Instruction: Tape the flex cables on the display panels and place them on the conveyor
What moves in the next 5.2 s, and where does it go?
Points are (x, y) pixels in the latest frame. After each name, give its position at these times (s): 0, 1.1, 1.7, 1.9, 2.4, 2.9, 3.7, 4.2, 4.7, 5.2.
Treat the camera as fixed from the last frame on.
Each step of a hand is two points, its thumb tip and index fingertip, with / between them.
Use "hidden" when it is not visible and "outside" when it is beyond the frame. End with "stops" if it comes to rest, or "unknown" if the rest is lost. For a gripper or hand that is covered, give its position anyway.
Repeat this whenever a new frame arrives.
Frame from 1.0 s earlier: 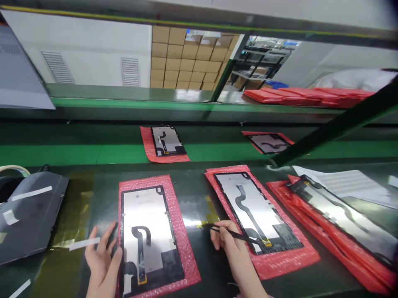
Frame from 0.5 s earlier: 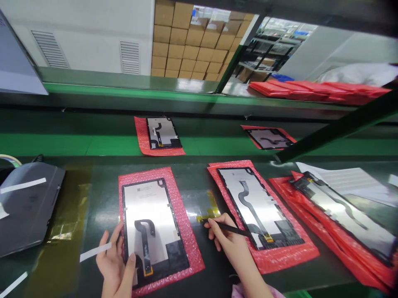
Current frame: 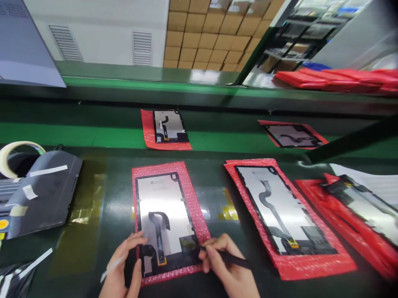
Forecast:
black tweezers: (227, 257) (195, 280) (201, 277) (216, 248) (204, 228) (169, 217) (162, 204) (190, 201) (184, 126) (198, 136)
display panel on red bubble sleeve: (165, 222) (161, 221) (161, 221) (161, 221) (161, 221) (161, 221) (161, 221) (163, 222) (150, 135) (142, 110)
display panel on red bubble sleeve: (292, 136) (292, 136) (292, 136) (292, 136) (292, 136) (292, 136) (292, 136) (292, 136) (292, 136) (228, 131)
white tape strip: (111, 269) outside hidden hidden hidden (151, 212) (145, 214) (149, 213) hidden hidden
left hand: (134, 255)/(128, 237) (145, 284)/(164, 276) (149, 289)/(175, 277) (144, 272)/(165, 249) (150, 233)/(155, 219) (142, 228)/(150, 222) (141, 231)/(151, 224) (149, 240)/(152, 221) (164, 240)/(165, 218) unknown
right hand: (209, 245)/(212, 259) (173, 265)/(175, 276) (171, 294)/(192, 289) (175, 242)/(202, 247) (170, 219)/(194, 223) (145, 212)/(163, 216) (149, 195)/(157, 195) (177, 204)/(193, 198) (168, 127)/(179, 125) (198, 134)/(203, 130)

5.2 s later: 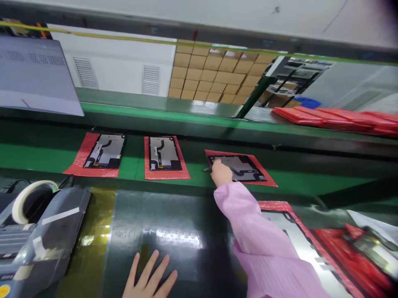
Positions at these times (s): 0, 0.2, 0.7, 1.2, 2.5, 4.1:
black tweezers: (208, 170) (219, 165) outside outside outside outside
display panel on red bubble sleeve: (239, 168) (243, 170) (229, 246) (180, 272) (171, 262) (171, 262)
right hand: (208, 168)/(213, 165) (224, 170)/(224, 161) outside (265, 291)/(261, 291) outside outside

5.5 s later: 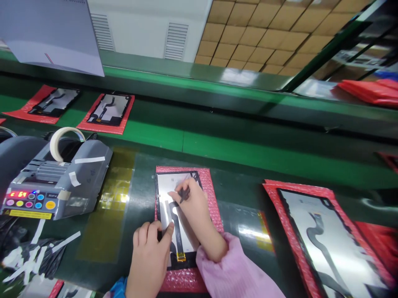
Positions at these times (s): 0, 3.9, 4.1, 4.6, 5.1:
black tweezers: (185, 194) (245, 230) stops
white tape strip: hidden outside outside (341, 239) (322, 235)
left hand: (159, 240)/(172, 226) outside outside (324, 254)/(332, 250) (324, 263)/(332, 253)
right hand: (174, 189)/(184, 192) outside outside (347, 251)/(332, 229) (319, 232)/(334, 223)

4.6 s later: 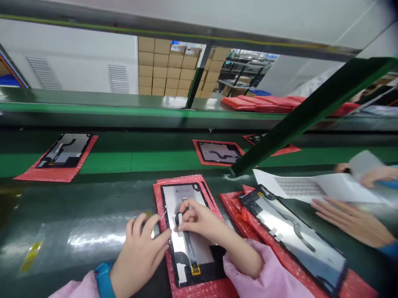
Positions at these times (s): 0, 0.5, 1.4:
left hand: (161, 238)/(170, 232) (177, 246)/(180, 234) (171, 228)/(180, 224)
right hand: (175, 229)/(182, 213) (176, 219)/(185, 207) (183, 208)/(185, 213)

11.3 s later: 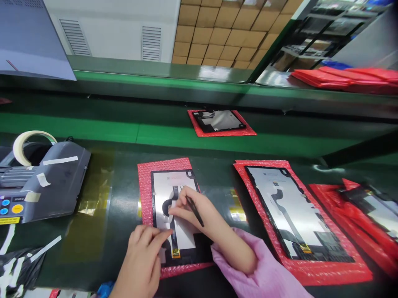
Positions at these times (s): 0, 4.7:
black tweezers: (194, 210) (231, 273)
display panel on red bubble sleeve: (219, 121) (167, 220)
left hand: (149, 255)/(175, 232) (138, 249)/(134, 226)
right hand: (168, 210)/(186, 207) (208, 250)/(215, 263)

